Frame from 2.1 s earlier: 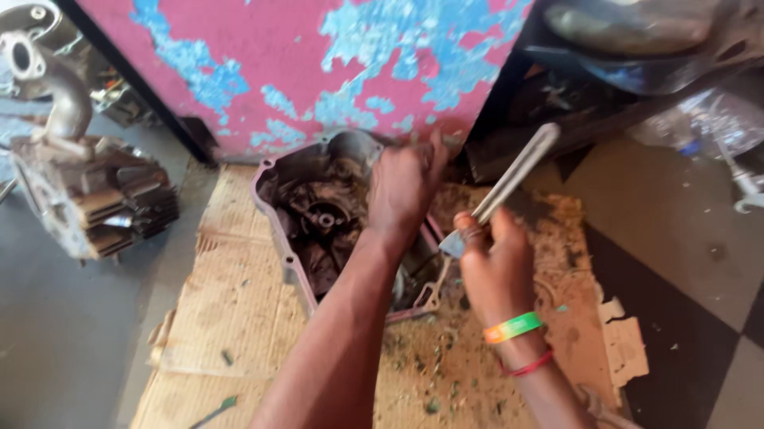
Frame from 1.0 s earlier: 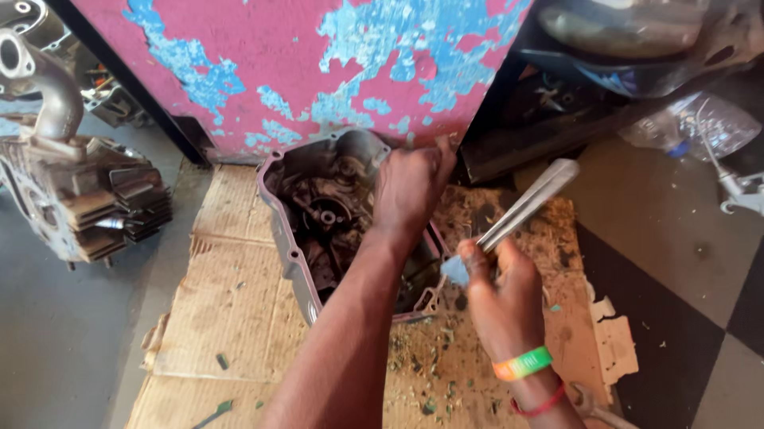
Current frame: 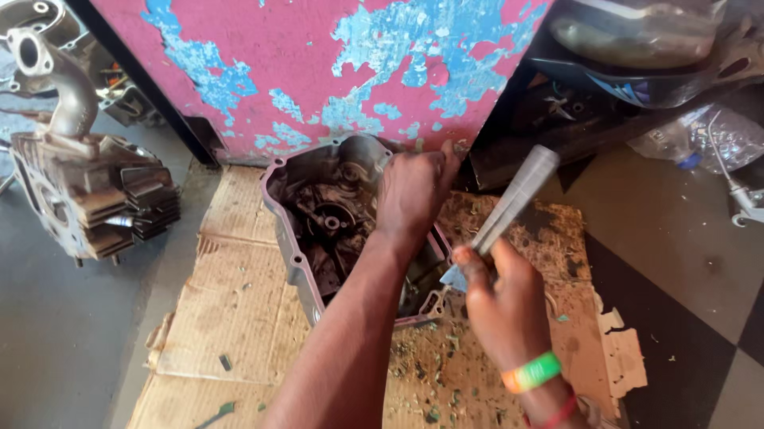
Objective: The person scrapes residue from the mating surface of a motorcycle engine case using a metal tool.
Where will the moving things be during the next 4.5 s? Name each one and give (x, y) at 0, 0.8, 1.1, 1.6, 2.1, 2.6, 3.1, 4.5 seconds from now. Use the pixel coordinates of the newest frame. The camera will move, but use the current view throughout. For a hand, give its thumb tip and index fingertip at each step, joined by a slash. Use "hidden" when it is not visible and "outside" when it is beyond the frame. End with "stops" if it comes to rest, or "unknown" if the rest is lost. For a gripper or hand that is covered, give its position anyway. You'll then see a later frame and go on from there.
metal scraper tool: (500, 218) (504, 219) (512, 226) (512, 250) (511, 260) (509, 252) (524, 220) (488, 194)
left hand: (454, 147)/(441, 181) (455, 149)/(442, 178) (455, 151)/(441, 182) (424, 139)/(412, 169) (428, 138)/(415, 173) (429, 136)/(415, 173) (434, 139)/(419, 173) (432, 144)/(421, 174)
right hand: (461, 246)/(466, 256) (467, 254)/(473, 258) (469, 258)/(474, 261) (484, 247)/(475, 245) (474, 262)/(463, 266) (473, 262)/(464, 265) (473, 235)/(466, 243) (457, 235)/(461, 234)

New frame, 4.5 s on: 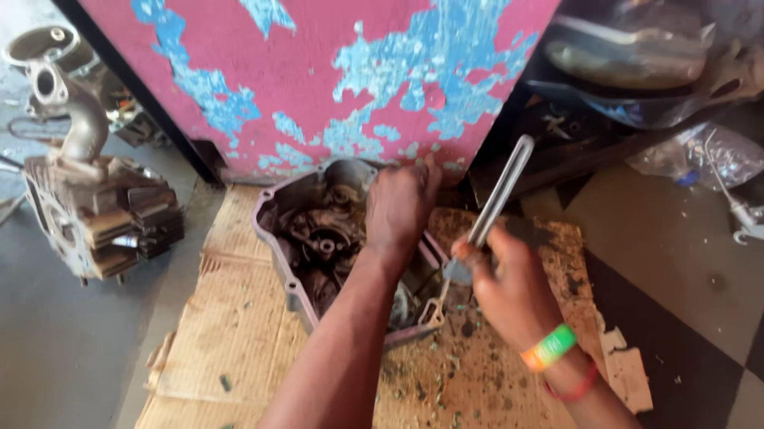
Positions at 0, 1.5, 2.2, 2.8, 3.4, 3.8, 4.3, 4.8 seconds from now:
metal scraper tool: (491, 207) (498, 207) (501, 213) (507, 224) (495, 220) (496, 207) (499, 219) (497, 219)
right hand: (461, 248)/(465, 246) (471, 248)/(471, 243) (474, 252)/(470, 249) (473, 259)/(470, 254) (462, 250)/(467, 252) (464, 243)/(470, 248) (463, 251)/(468, 253) (470, 252)/(469, 251)

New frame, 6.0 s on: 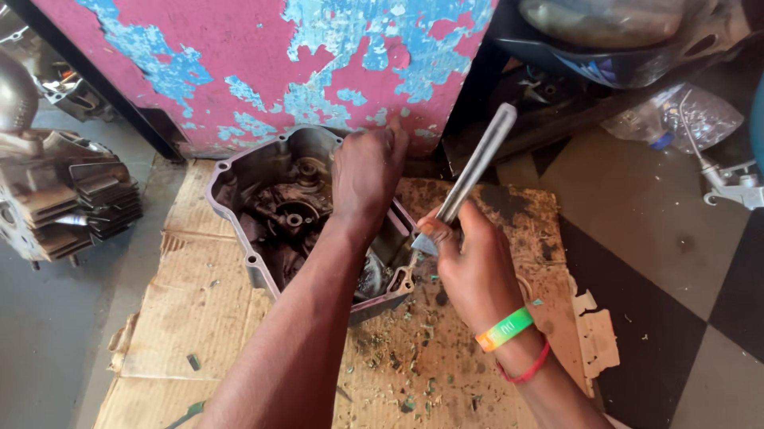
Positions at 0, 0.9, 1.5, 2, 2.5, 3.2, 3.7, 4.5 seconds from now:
metal scraper tool: (466, 179) (464, 183) (464, 197) (463, 190) (470, 181) (491, 186) (479, 230) (472, 195)
left hand: (402, 124)/(390, 156) (402, 120)/(392, 153) (399, 121)/(390, 153) (401, 123)/(392, 151) (403, 123)/(392, 151) (388, 115)/(383, 146) (388, 113)/(382, 149) (394, 116)/(384, 150)
right hand: (430, 228)/(433, 225) (431, 229)/(435, 228) (433, 235)/(434, 231) (439, 243)/(434, 235) (431, 231)/(433, 238) (446, 225)/(441, 224) (443, 244)/(449, 234) (427, 226)/(427, 224)

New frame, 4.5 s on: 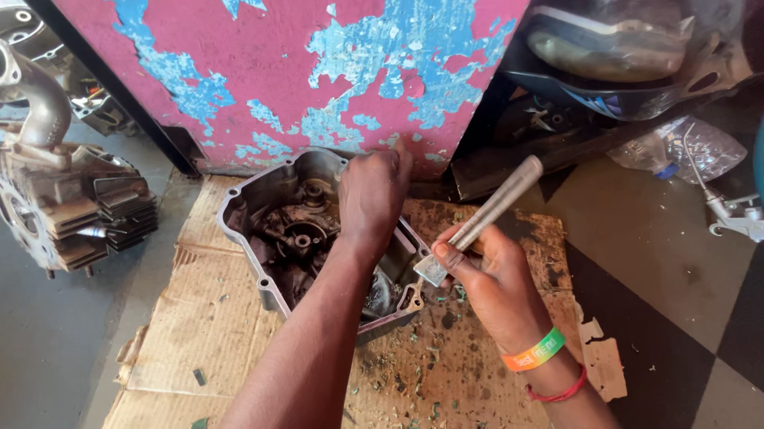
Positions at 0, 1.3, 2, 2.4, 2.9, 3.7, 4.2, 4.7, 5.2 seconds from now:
metal scraper tool: (480, 220) (443, 216) (448, 264) (490, 259) (491, 257) (456, 234) (484, 222) (473, 220) (476, 206)
left hand: (407, 144)/(396, 174) (412, 152)/(403, 176) (410, 153)/(402, 174) (410, 152)/(404, 176) (410, 151)/(402, 175) (413, 149)/(404, 173) (419, 150)/(406, 180) (427, 184)/(409, 203) (419, 176)/(410, 195)
right hand: (435, 248)/(436, 246) (421, 267)/(416, 263) (403, 299)/(411, 287) (428, 294)/(432, 289) (426, 288)/(431, 278) (424, 269)/(424, 268) (438, 253)/(439, 250) (426, 259)/(429, 248) (432, 245)/(437, 237)

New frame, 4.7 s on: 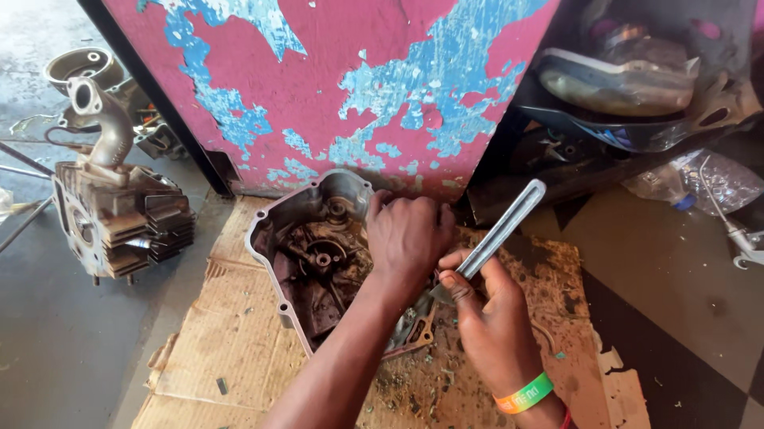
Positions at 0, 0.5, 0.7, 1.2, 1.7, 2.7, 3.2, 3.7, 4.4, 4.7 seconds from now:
metal scraper tool: (489, 242) (492, 228) (492, 237) (499, 233) (491, 230) (504, 259) (510, 266) (502, 251) (506, 258) (495, 254)
left hand: (446, 206)/(429, 224) (438, 199)/(430, 217) (438, 200)/(429, 216) (444, 204)/(434, 216) (447, 204)/(436, 217) (453, 204)/(447, 206) (457, 207)/(443, 214) (460, 205)/(448, 218) (447, 195)/(442, 204) (454, 205)/(446, 207)
right hand: (445, 278)/(447, 268) (450, 265)/(456, 257) (451, 275)/(455, 266) (459, 269)/(459, 266) (456, 270)/(460, 266) (461, 283)/(460, 280) (465, 292)/(469, 289) (457, 286)/(466, 291) (464, 286)/(464, 285) (456, 287)/(458, 284)

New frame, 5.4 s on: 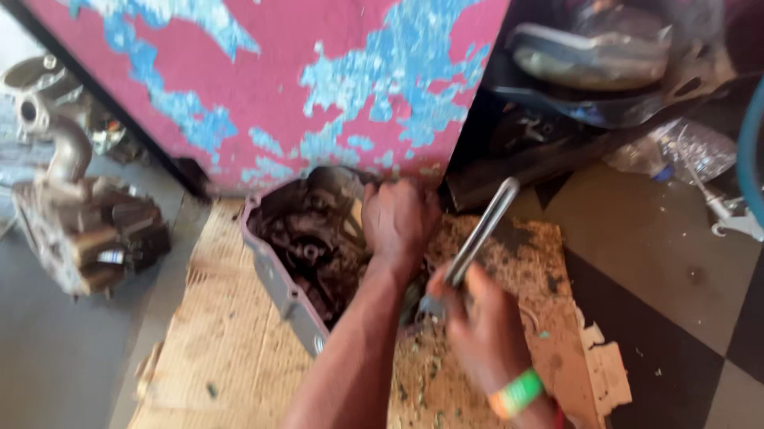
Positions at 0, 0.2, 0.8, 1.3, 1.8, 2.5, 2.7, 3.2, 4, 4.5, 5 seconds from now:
metal scraper tool: (472, 245) (487, 248) (489, 230) (478, 240) (495, 243) (482, 211) (460, 202) (468, 204) (467, 219) (465, 217) (461, 200)
left hand: (430, 192)/(422, 198) (431, 188)/(427, 199) (432, 182)/(423, 197) (430, 185)/(419, 200) (409, 176)/(399, 197) stops
right hand: (441, 275)/(440, 272) (445, 278)/(447, 273) (446, 271)/(448, 272) (439, 270)/(437, 265) (461, 273)/(458, 273) (435, 255)/(441, 241) (433, 257)/(437, 242) (442, 261)/(437, 247) (443, 274)/(436, 259) (434, 272)/(430, 260) (430, 252)/(429, 241)

